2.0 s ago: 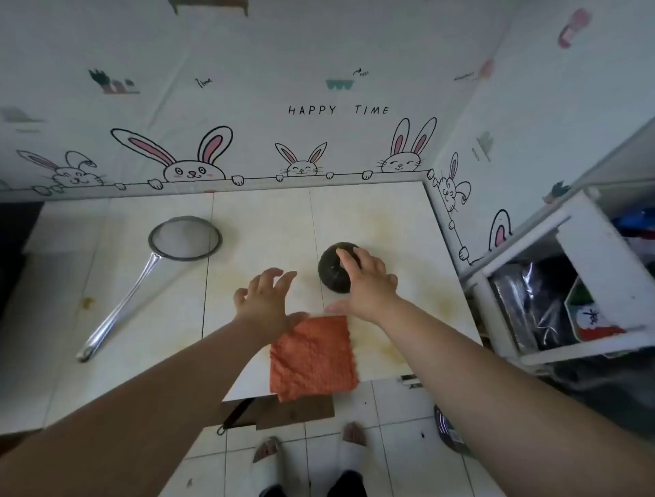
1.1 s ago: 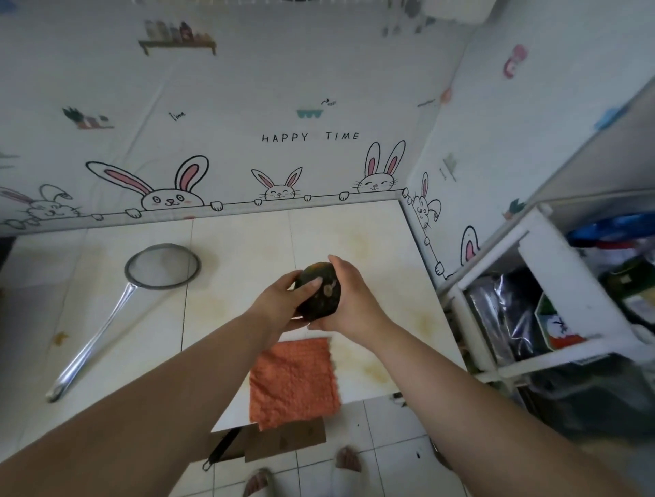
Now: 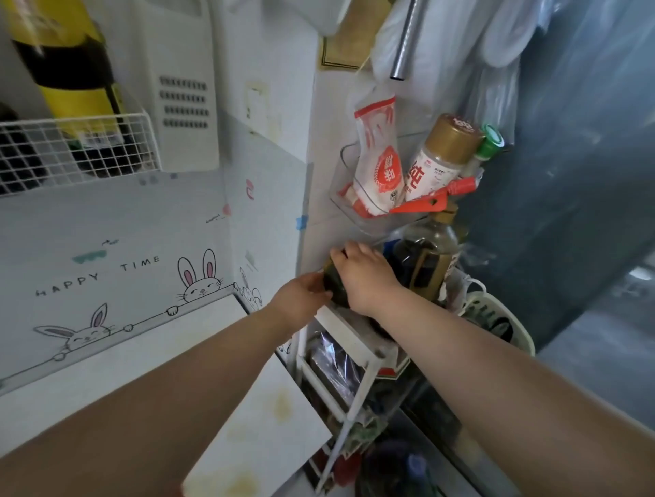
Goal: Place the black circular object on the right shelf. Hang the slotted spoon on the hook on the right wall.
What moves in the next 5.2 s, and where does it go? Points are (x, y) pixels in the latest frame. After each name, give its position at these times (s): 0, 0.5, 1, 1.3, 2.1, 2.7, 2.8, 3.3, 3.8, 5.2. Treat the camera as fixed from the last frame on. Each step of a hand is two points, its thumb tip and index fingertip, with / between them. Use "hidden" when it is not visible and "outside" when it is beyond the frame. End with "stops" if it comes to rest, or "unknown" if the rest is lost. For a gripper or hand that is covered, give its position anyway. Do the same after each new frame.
metal mesh skimmer spoon: outside outside outside outside outside outside outside (125, 363) (218, 269) (222, 144)
left hand: (328, 295)/(330, 279) (320, 297)/(325, 276) (226, 327)/(222, 302) (82, 410)/(78, 383) outside outside outside (23, 395)/(55, 358) (169, 304)/(176, 264) (195, 190)/(172, 140)
right hand: (349, 287)/(337, 250) (346, 296)/(335, 270) (245, 318)/(239, 294) (100, 401)/(96, 353) outside outside outside (74, 389)/(107, 373) (172, 278)/(190, 303) (196, 117)/(222, 136)

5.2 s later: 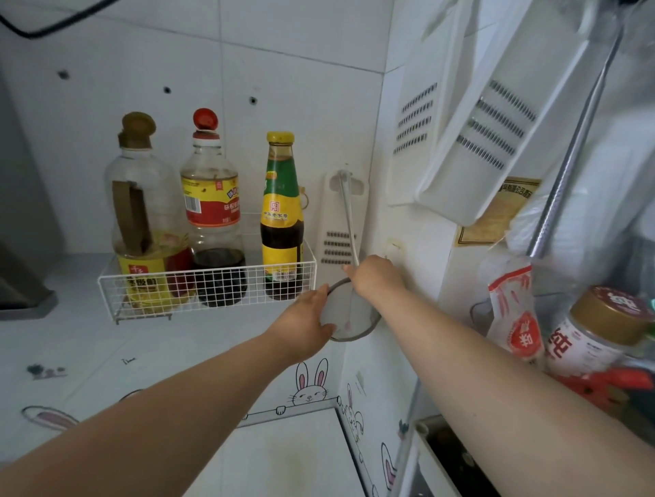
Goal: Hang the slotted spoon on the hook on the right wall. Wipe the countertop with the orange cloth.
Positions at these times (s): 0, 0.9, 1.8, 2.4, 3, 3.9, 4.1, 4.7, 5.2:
metal mesh skimmer spoon: (354, 268) (351, 283) stops
orange cloth: outside outside outside outside (316, 488) (316, 421) (316, 427) (278, 441) outside
left hand: (336, 321)/(328, 279) (215, 495)/(225, 465) outside outside/(266, 467) outside/(309, 477) (317, 443)/(315, 416) (316, 443)/(313, 420) (277, 456)/(271, 431) outside
right hand: (347, 262)/(362, 274) (267, 439)/(292, 410) outside (331, 488)/(340, 461) outside/(329, 472) (317, 431)/(324, 408) (318, 442)/(324, 414) (281, 453)/(277, 427) outside

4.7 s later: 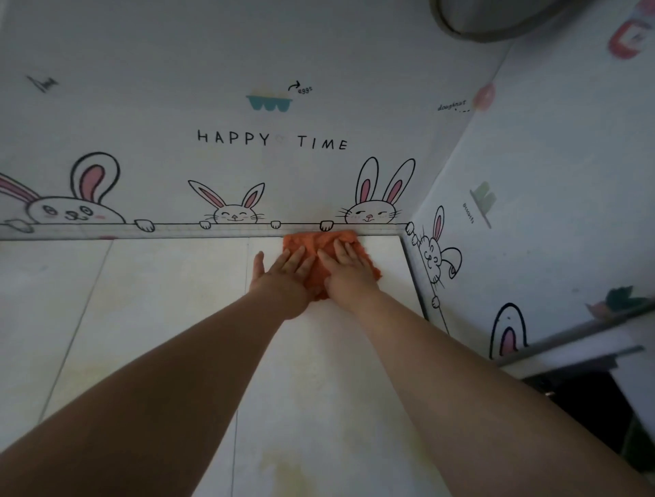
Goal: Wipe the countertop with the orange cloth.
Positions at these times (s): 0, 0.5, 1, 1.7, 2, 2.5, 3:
orange cloth: (321, 262) (320, 343) (309, 255) (276, 360) (261, 268) (233, 324) (208, 286)
left hand: (319, 280)/(312, 250) (322, 383)/(303, 354) (309, 272)/(299, 246) (272, 372)/(277, 368) (258, 270)/(263, 264) (241, 333)/(243, 327) (219, 288)/(222, 285)
right hand: (324, 277)/(319, 246) (329, 382)/(321, 350) (316, 272)/(311, 249) (306, 373)/(292, 361) (278, 265)/(283, 262) (269, 323)/(263, 320) (238, 283)/(258, 282)

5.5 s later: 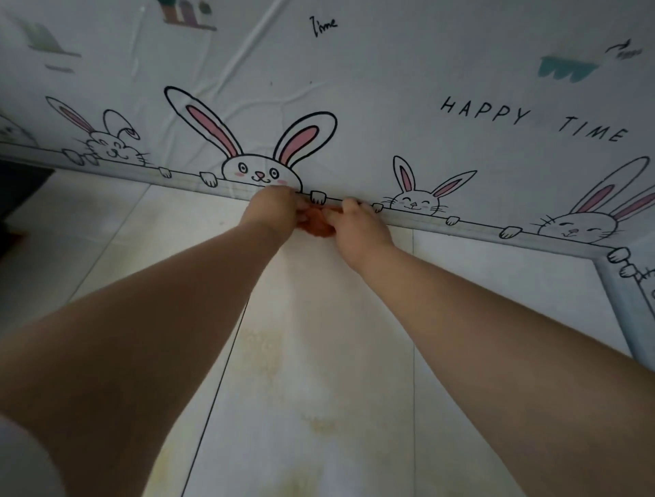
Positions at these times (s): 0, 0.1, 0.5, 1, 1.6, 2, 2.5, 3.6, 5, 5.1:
orange cloth: (316, 220) (317, 222) (264, 372) (273, 238) (242, 290) (206, 363) (249, 206) (215, 201) (178, 213) (156, 250)
right hand: (336, 215)/(326, 204) (323, 223)/(329, 217) (296, 396)/(271, 373) (279, 233)/(294, 241) (268, 303)/(248, 287) (239, 370)/(203, 359) (255, 213)/(252, 201) (210, 202)/(207, 193) (183, 211)/(182, 209) (165, 252)/(153, 241)

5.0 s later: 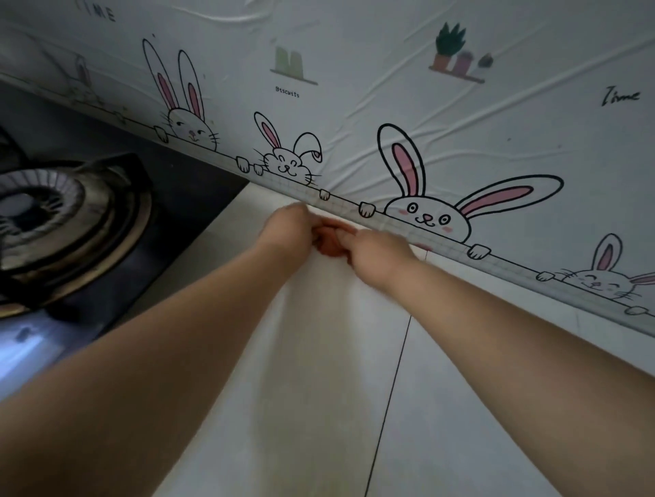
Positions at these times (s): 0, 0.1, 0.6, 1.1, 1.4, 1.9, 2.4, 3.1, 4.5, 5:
orange cloth: (330, 238) (314, 273) (258, 339) (316, 214) (282, 311) (286, 221) (233, 290) (203, 287) (171, 394) outside
left hand: (316, 231)/(318, 227) (301, 265)/(303, 266) (231, 349)/(236, 354) (305, 201)/(298, 202) (260, 315)/(258, 316) (260, 203)/(272, 217) (214, 280)/(224, 286) (183, 297)/(202, 311) (162, 404)/(186, 376) outside
right hand: (340, 239)/(332, 234) (327, 279)/(312, 263) (277, 343)/(250, 319) (311, 214)/(312, 211) (291, 313)/(269, 298) (290, 216)/(299, 217) (239, 300)/(219, 286) (223, 281)/(223, 277) (181, 395)/(188, 401) outside

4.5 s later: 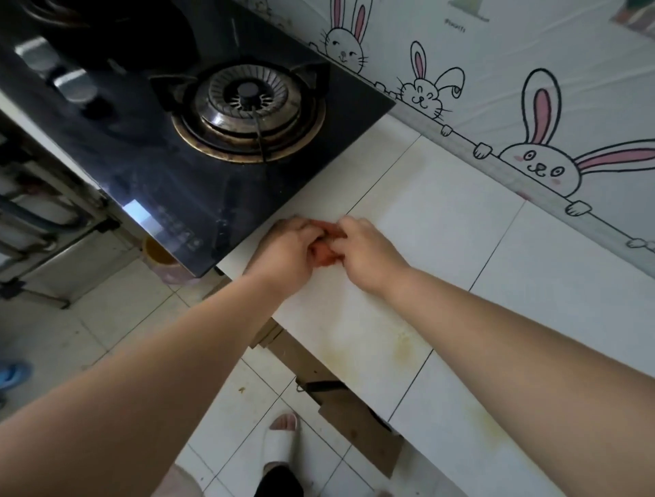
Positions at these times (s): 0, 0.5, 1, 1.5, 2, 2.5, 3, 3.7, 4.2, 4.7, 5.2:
orange cloth: (324, 244) (345, 334) (358, 321) (379, 258) (378, 376) (375, 279) (412, 420) (465, 386) (511, 356) outside (585, 390)
left hand: (320, 247)/(331, 237) (332, 341)/(334, 340) (332, 318)/(344, 318) (361, 255)/(371, 250) (356, 376)/(360, 378) (355, 276)/(359, 273) (386, 410)/(399, 416) (437, 376)/(451, 378) (485, 343)/(488, 345) outside (549, 367)/(563, 369)
right hand: (329, 247)/(337, 250) (351, 343)/(357, 331) (361, 321)/(382, 326) (384, 257)/(401, 259) (392, 384)/(395, 385) (380, 281)/(401, 284) (432, 441)/(411, 420) (476, 392)/(498, 412) (526, 360)/(542, 372) outside (603, 392)/(623, 418)

